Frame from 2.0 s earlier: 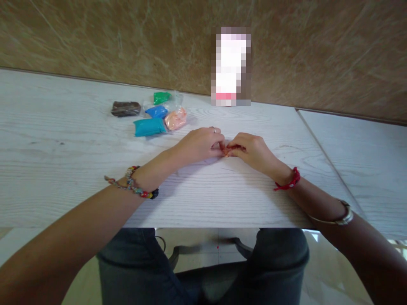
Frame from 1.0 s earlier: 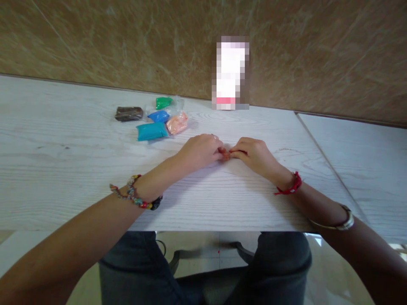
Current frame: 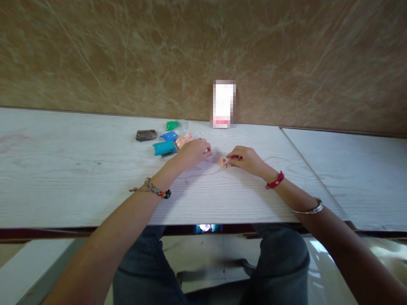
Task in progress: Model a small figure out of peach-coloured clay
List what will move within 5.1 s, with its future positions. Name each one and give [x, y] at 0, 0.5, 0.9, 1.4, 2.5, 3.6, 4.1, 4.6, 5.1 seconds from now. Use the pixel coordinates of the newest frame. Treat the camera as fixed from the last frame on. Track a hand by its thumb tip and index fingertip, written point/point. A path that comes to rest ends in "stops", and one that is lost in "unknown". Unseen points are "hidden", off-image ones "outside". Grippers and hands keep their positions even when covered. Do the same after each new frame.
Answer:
left hand: [212, 152]/[208, 153] [216, 156]/[220, 154] [188, 134]/[187, 132] [220, 163]/[224, 159] [224, 167]/[224, 164] [221, 165]/[222, 167] [221, 167]/[222, 164] [219, 168]/[220, 167] [219, 167]/[220, 167]
right hand: [228, 161]/[225, 159] [225, 165]/[222, 164] [229, 155]/[227, 155] [223, 166]/[223, 165] [225, 166]/[223, 164] [224, 165]/[226, 169] [224, 165]/[222, 168] stops

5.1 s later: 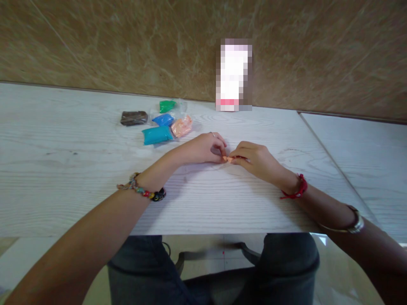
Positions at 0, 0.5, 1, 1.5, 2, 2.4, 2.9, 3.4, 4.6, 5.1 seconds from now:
left hand: [225, 161]/[226, 160] [226, 161]/[226, 160] [227, 161]/[226, 160] [227, 158]/[223, 157] [228, 159]/[227, 155] [225, 157]/[228, 161] [224, 158]/[228, 162] [225, 156]/[229, 155] [224, 155]/[229, 156] [197, 129]/[199, 122]
right hand: [231, 160]/[227, 162] [231, 160]/[227, 160] [233, 159]/[231, 156] [229, 162]/[228, 157] [231, 159]/[226, 154] [230, 158]/[228, 157] [229, 159]/[228, 156] [232, 160]/[227, 156] [233, 163]/[231, 164] [236, 153]/[233, 152]

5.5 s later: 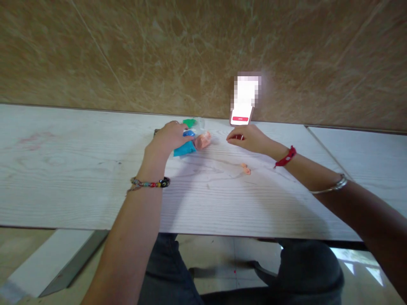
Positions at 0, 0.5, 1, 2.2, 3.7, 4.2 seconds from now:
left hand: [193, 137]/[188, 132] [201, 144]/[197, 141] [206, 144]/[197, 143] [213, 140]/[209, 126] [245, 162]/[245, 162] [235, 165]/[239, 162]
right hand: [230, 142]/[227, 143] [210, 135]/[208, 133] [209, 137]/[208, 137] [214, 134]/[216, 137] [255, 152]/[255, 151] [254, 155]/[252, 152]

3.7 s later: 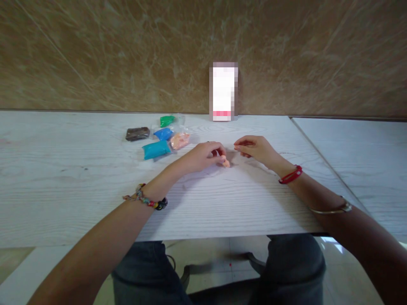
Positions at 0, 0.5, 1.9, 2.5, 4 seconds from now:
tiny piece of peach clay: [235, 147] [233, 147] [229, 152] stops
left hand: [224, 159]/[225, 159] [215, 163]/[220, 159] [218, 162]/[218, 161] [218, 156]/[218, 160] [227, 153]/[227, 151]
right hand: [234, 148]/[235, 147] [233, 151]/[232, 148] [228, 152]/[231, 157] stops

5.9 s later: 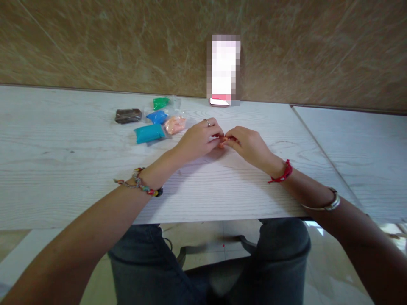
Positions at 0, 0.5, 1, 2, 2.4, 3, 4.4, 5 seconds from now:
tiny piece of peach clay: [224, 139] [225, 138] [226, 140] [229, 131] [228, 141] [230, 137] [231, 146] [231, 138]
left hand: [223, 139]/[221, 141] [222, 139]/[222, 140] [225, 141]/[222, 142] [206, 134]/[206, 133] [223, 139]/[225, 138] [213, 129]/[214, 132] [206, 132]/[204, 134] [222, 140]/[223, 142]
right hand: [224, 141]/[224, 142] [226, 141]/[228, 141] [228, 141]/[229, 143] [234, 135]/[227, 133] [230, 143]/[230, 141] [230, 139]/[228, 140] [234, 144]/[230, 148] [231, 140]/[229, 135]

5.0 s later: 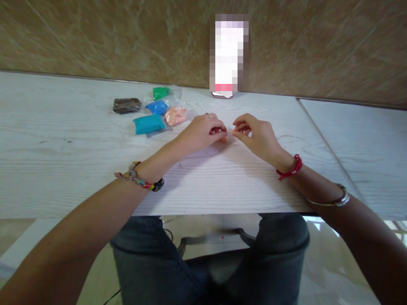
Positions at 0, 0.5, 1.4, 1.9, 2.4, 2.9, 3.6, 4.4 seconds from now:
left hand: [224, 133]/[225, 134] [221, 130]/[221, 132] [214, 124]/[212, 130] [214, 126]/[213, 131] [226, 134]/[227, 134] [226, 130]/[225, 134] [228, 127]/[227, 128] [227, 130]/[226, 119]
right hand: [234, 133]/[232, 127] [236, 132]/[230, 131] [235, 129]/[231, 135] [236, 132]/[231, 134] [226, 136]/[239, 131] [231, 133]/[232, 131] [228, 131]/[227, 134] [226, 134]/[228, 131]

